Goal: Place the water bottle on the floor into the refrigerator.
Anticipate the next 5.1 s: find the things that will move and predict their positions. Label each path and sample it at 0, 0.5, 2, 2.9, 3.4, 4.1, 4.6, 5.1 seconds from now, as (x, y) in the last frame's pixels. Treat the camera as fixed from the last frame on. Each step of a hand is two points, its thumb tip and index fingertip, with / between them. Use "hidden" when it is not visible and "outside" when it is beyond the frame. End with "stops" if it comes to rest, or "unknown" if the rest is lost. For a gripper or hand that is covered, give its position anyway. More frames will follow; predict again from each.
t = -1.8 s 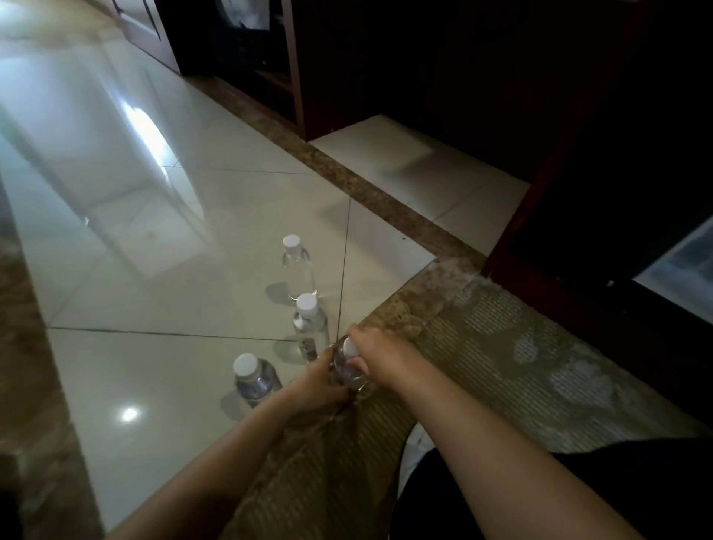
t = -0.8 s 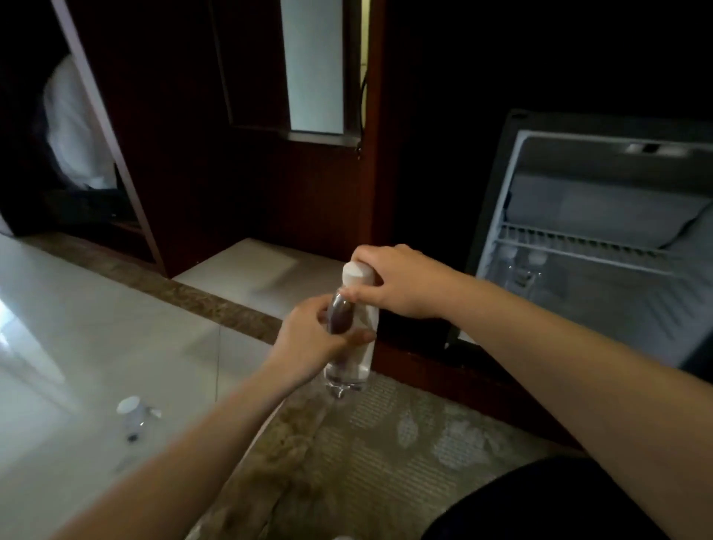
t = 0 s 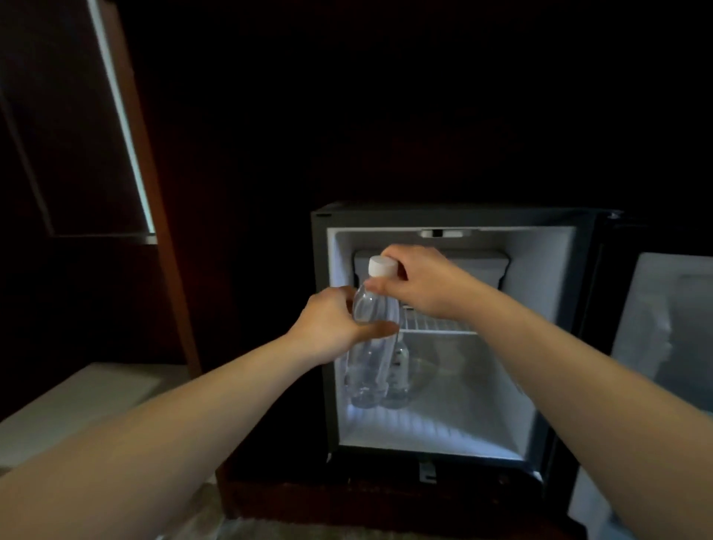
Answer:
clear water bottle with white cap: (373, 334) (431, 385) (423, 357) stops
left hand: (400, 326)/(368, 318) (421, 386)/(415, 384) (391, 391)/(394, 343) (393, 402)/(384, 401) (309, 381)/(291, 386) outside outside outside
right hand: (360, 281)/(379, 278) (413, 348)/(428, 341) (417, 364)/(435, 343) (423, 379)/(426, 385) (350, 362)/(351, 368) (0, 506)/(16, 512) outside outside

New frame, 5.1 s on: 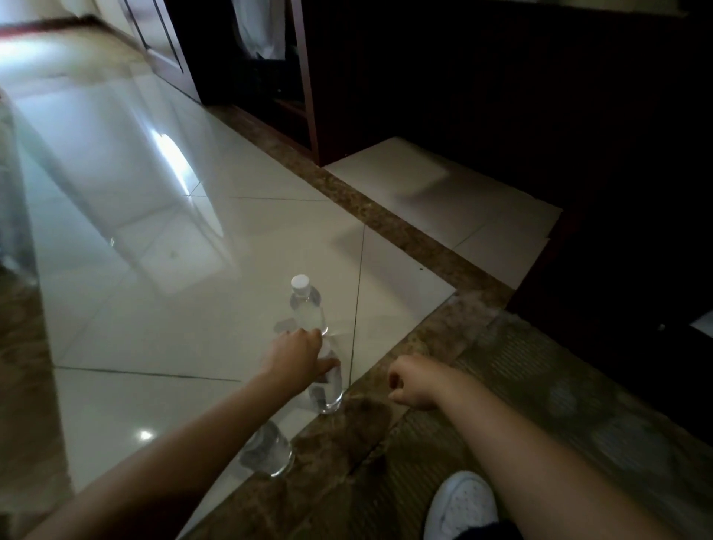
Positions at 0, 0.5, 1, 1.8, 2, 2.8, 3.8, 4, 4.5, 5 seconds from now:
clear water bottle with white cap: (325, 379) (424, 320) outside outside outside outside outside outside stops
left hand: (337, 352)/(314, 344) (426, 304)/(419, 288) outside outside outside outside outside outside outside (644, 195)/(593, 199)
right hand: (388, 392)/(389, 387) (436, 350)/(433, 288) outside outside outside outside outside outside outside outside/(705, 220)

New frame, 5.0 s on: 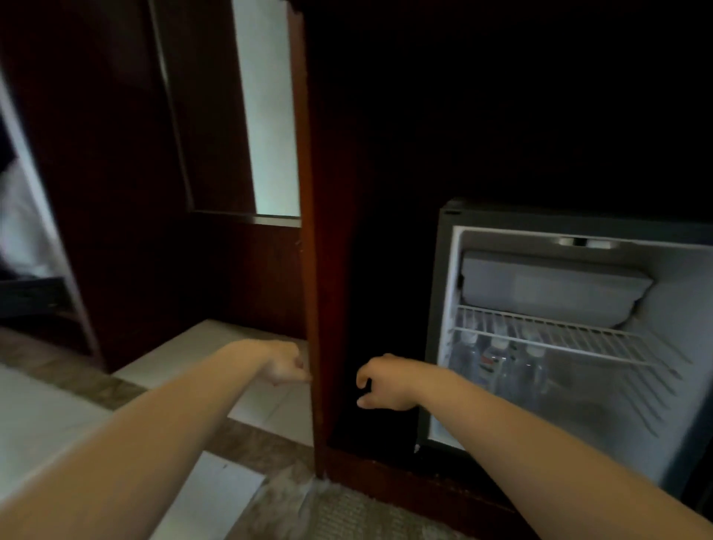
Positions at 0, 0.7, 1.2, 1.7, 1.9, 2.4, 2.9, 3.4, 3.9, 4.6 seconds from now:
labeled water bottle with white cap: hidden outside outside outside outside (331, 441) (463, 410) (550, 411) (579, 415) (568, 379)
left hand: (312, 373)/(294, 378) (98, 496)/(66, 496) outside outside (180, 518)/(183, 503) (332, 412)/(337, 398) (465, 384)/(471, 366) (545, 377)/(538, 369) (538, 390)/(533, 352) (520, 400)/(541, 360)
right hand: (354, 397)/(355, 380) (207, 484)/(210, 466) (205, 523)/(201, 504) (247, 515)/(249, 496) (274, 499)/(284, 480) (342, 481)/(332, 409) (445, 424)/(449, 373) (535, 424)/(541, 387) (566, 422)/(585, 402) (550, 385)/(574, 379)

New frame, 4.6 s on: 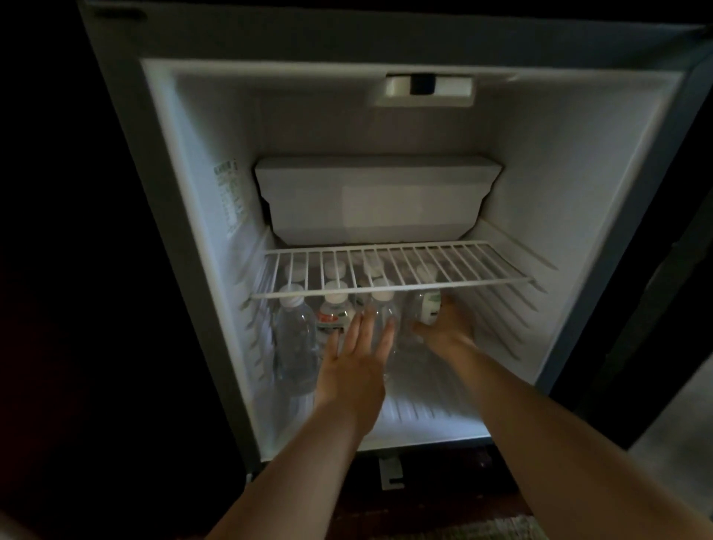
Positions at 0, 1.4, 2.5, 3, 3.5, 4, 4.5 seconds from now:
labeled water bottle with white cap: (423, 312) (414, 298) stops
left hand: (373, 366)/(390, 305) (348, 422)/(335, 400) unknown
right hand: (406, 324)/(429, 307) (395, 379)/(392, 385) unknown

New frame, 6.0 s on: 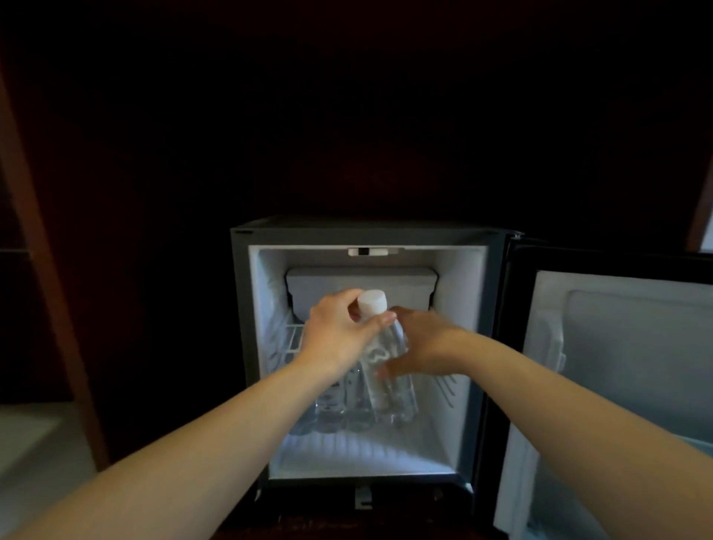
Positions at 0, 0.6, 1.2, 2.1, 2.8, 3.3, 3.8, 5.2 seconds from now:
clear water bottle with white cap: (385, 359) (389, 404) (394, 398) (387, 382) stops
left hand: (397, 310)/(380, 304) (377, 392)/(368, 378) (373, 408)/(361, 362) (362, 406)/(359, 363) (384, 410)/(371, 409) (517, 431)/(495, 426) outside unknown
right hand: (373, 370)/(374, 316) (382, 418)/(389, 386) (387, 405)/(401, 391) (392, 401)/(394, 394) (406, 412)/(411, 416) (537, 435)/(525, 430) outside unknown

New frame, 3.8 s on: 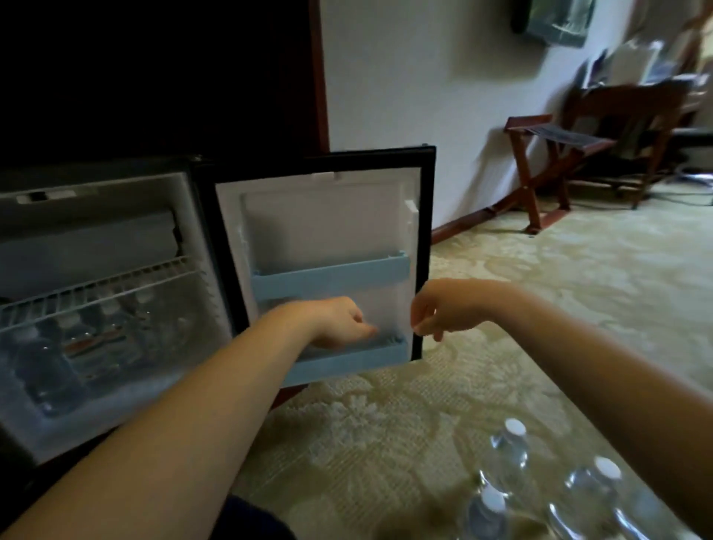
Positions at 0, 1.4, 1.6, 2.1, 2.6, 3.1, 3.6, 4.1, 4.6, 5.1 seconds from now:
water bottle with red and white label: (485, 520) (507, 505) (492, 446) (345, 286) (148, 279) (119, 297) (127, 319) (160, 326) (166, 325) (173, 320)
left hand: (377, 328)/(356, 345) (468, 511)/(445, 469) (467, 453)/(443, 406) (376, 298)/(366, 274) (213, 280)/(212, 264) (174, 297)/(163, 282) (165, 323)/(151, 315) (144, 337)/(122, 294) (160, 321)/(140, 286) (154, 320)/(137, 285)
right hand: (417, 326)/(420, 332) (481, 465)/(492, 455) (465, 401)/(478, 396) (351, 234)/(364, 233) (156, 229)/(180, 221) (134, 258)/(152, 253) (134, 293)/(150, 285) (169, 312)/(185, 300) (179, 346)/(199, 335) (186, 339)/(206, 329)

